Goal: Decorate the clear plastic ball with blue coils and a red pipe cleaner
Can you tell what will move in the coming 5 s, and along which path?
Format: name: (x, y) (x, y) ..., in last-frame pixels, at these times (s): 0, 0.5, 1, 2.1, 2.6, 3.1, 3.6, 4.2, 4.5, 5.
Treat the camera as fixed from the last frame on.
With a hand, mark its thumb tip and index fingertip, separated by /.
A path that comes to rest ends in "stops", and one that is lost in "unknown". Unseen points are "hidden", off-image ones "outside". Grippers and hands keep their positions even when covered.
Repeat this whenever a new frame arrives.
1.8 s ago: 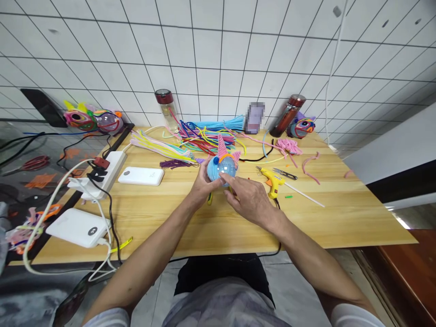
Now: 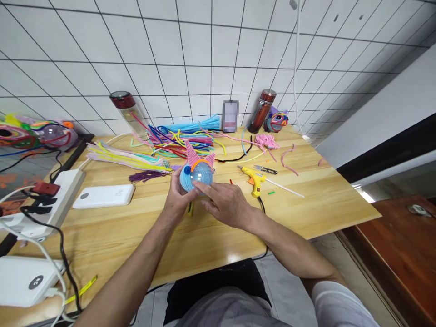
clear ball with blue coils and pink ears: (198, 174) (196, 174) (194, 173) (196, 175) (193, 174) (195, 176) (194, 173) (191, 172) (188, 172) (187, 171)
left hand: (201, 187)/(186, 168) (199, 186)/(185, 168) (195, 185)/(183, 168) (195, 188)/(186, 168) (190, 188)/(185, 166) (192, 186)/(186, 164) (189, 183)/(186, 163) (186, 181)/(183, 160) (182, 179)/(185, 161) (178, 178)/(187, 164)
right hand: (202, 200)/(194, 182) (206, 199)/(196, 183) (206, 197)/(198, 181) (205, 196)/(201, 177) (206, 194)/(203, 176) (205, 195)/(201, 178) (206, 194)/(203, 177) (204, 197)/(198, 181) (207, 192)/(201, 176) (208, 191)/(203, 172)

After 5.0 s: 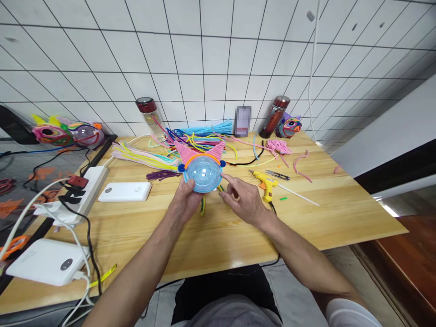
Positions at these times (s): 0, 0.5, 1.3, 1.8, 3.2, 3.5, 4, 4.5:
yellow hot glue gun: (266, 182) (266, 182) (265, 181) (267, 181) (247, 163) (254, 163) (255, 166) (238, 195)
left hand: (196, 178)/(202, 165) (200, 181)/(196, 163) (198, 179)/(193, 161) (195, 178)/(190, 161) (197, 180)/(191, 161) (199, 180)/(193, 164) (204, 183)/(191, 166) unknown
right hand: (222, 192)/(218, 173) (237, 180)/(233, 167) (272, 183)/(273, 186) (267, 185)/(272, 193) (240, 171)/(238, 169) (248, 170)/(245, 168) (250, 174)/(245, 172) (233, 204)/(228, 197)

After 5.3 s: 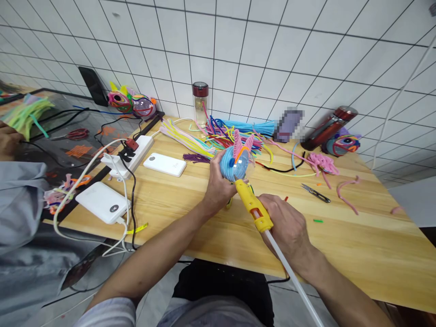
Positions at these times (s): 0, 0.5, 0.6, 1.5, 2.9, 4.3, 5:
yellow hot glue gun: (253, 206) (253, 205) (253, 205) (254, 205) (288, 202) (261, 207) (261, 207)
left hand: (249, 184)/(225, 151) (249, 183)/(225, 151) (249, 183)/(225, 151) (248, 182)/(226, 152) (231, 161)/(233, 157) (236, 167)/(225, 154) (236, 167)/(226, 154)
right hand: (257, 212)/(250, 201) (261, 210)/(254, 204) (261, 210)/(254, 204) (258, 208)/(255, 205) (274, 207)/(272, 201) (263, 213)/(259, 210) (264, 211)/(260, 211)

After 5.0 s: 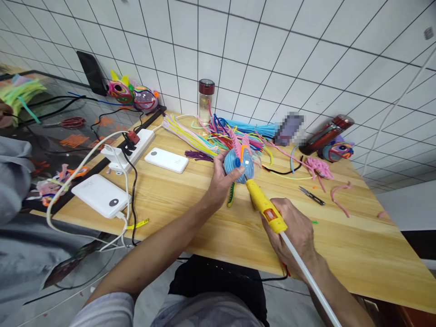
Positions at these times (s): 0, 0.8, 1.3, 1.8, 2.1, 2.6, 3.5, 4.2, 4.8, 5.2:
yellow hot glue gun: (266, 206) (267, 207) (267, 207) (267, 208) (267, 208) (267, 209) (269, 209) (272, 209) (275, 209) (278, 209)
left hand: (243, 166)/(231, 153) (243, 167)/(232, 153) (243, 165)/(232, 153) (243, 163)/(231, 153) (241, 162)/(231, 153) (240, 161)/(231, 156) (239, 160)/(234, 154) (237, 158)/(239, 150) (234, 158)/(242, 152) (232, 156)/(242, 150)
right hand: (268, 211)/(265, 210) (267, 212)/(265, 211) (267, 212)/(265, 212) (267, 213)/(264, 212) (267, 214)/(265, 213) (268, 215)/(265, 213) (269, 214)/(267, 213) (273, 215)/(270, 214) (275, 215)/(273, 213) (277, 215)/(275, 213)

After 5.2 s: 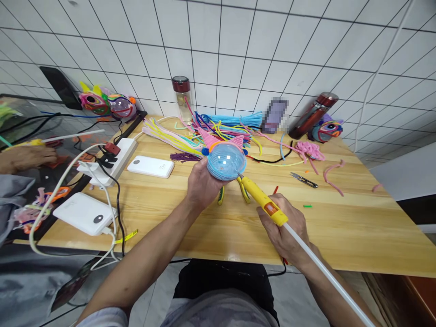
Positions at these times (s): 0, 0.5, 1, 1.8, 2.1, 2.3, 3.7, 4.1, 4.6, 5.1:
yellow hot glue gun: (263, 201) (269, 200) (272, 198) (280, 196) (281, 196) (281, 196) (273, 181) (260, 172) stops
red pipe cleaner: (276, 190) (276, 190) (276, 190) (276, 190) (276, 190) (276, 190) (276, 190) (279, 235) (244, 175) (229, 175)
left hand: (210, 154)/(221, 145) (206, 156)/(222, 149) (208, 157)/(222, 151) (206, 157)/(223, 152) (206, 158)/(222, 154) (206, 158)/(222, 156) (199, 152)/(216, 146) (202, 148)/(215, 141) (213, 168)/(209, 144) (216, 172)/(208, 151)
right hand: (262, 207)/(260, 206) (265, 206)/(263, 207) (266, 205)/(265, 205) (269, 204)/(270, 208) (269, 203)/(270, 206) (270, 203)/(270, 206) (271, 196)/(276, 199) (273, 214)/(273, 220) (252, 184)/(247, 184) (237, 182)/(240, 195)

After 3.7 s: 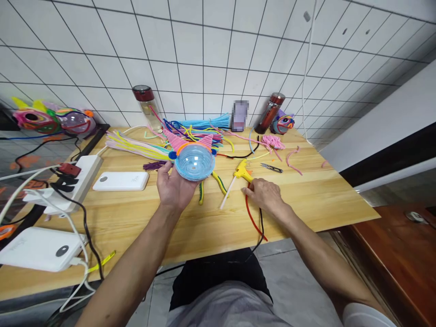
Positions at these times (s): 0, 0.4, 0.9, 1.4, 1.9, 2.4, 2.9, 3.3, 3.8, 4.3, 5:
yellow hot glue gun: (244, 174) (235, 165) stops
red pipe cleaner: (251, 218) (257, 217) (216, 170) (204, 172) (202, 175) (202, 176) (203, 178) (203, 178) (203, 178) (205, 177) (208, 178)
left hand: (170, 158)/(187, 150) (172, 153)/(184, 145) (183, 169)/(179, 148) (187, 173)/(179, 155) (189, 172)/(179, 155) (189, 173)/(180, 155) (191, 173)/(181, 156) (191, 172)/(182, 156) (190, 171)/(182, 157) (190, 169)/(183, 152) (193, 169)/(190, 157)
right hand: (246, 187)/(251, 189) (248, 202)/(250, 207) (220, 177)/(217, 178) (207, 179)/(212, 189) (206, 180)/(211, 191) (207, 181)/(211, 193) (207, 183)/(210, 195) (207, 184)/(209, 193) (209, 183)/(209, 190) (212, 182)/(215, 189) (213, 182)/(218, 189)

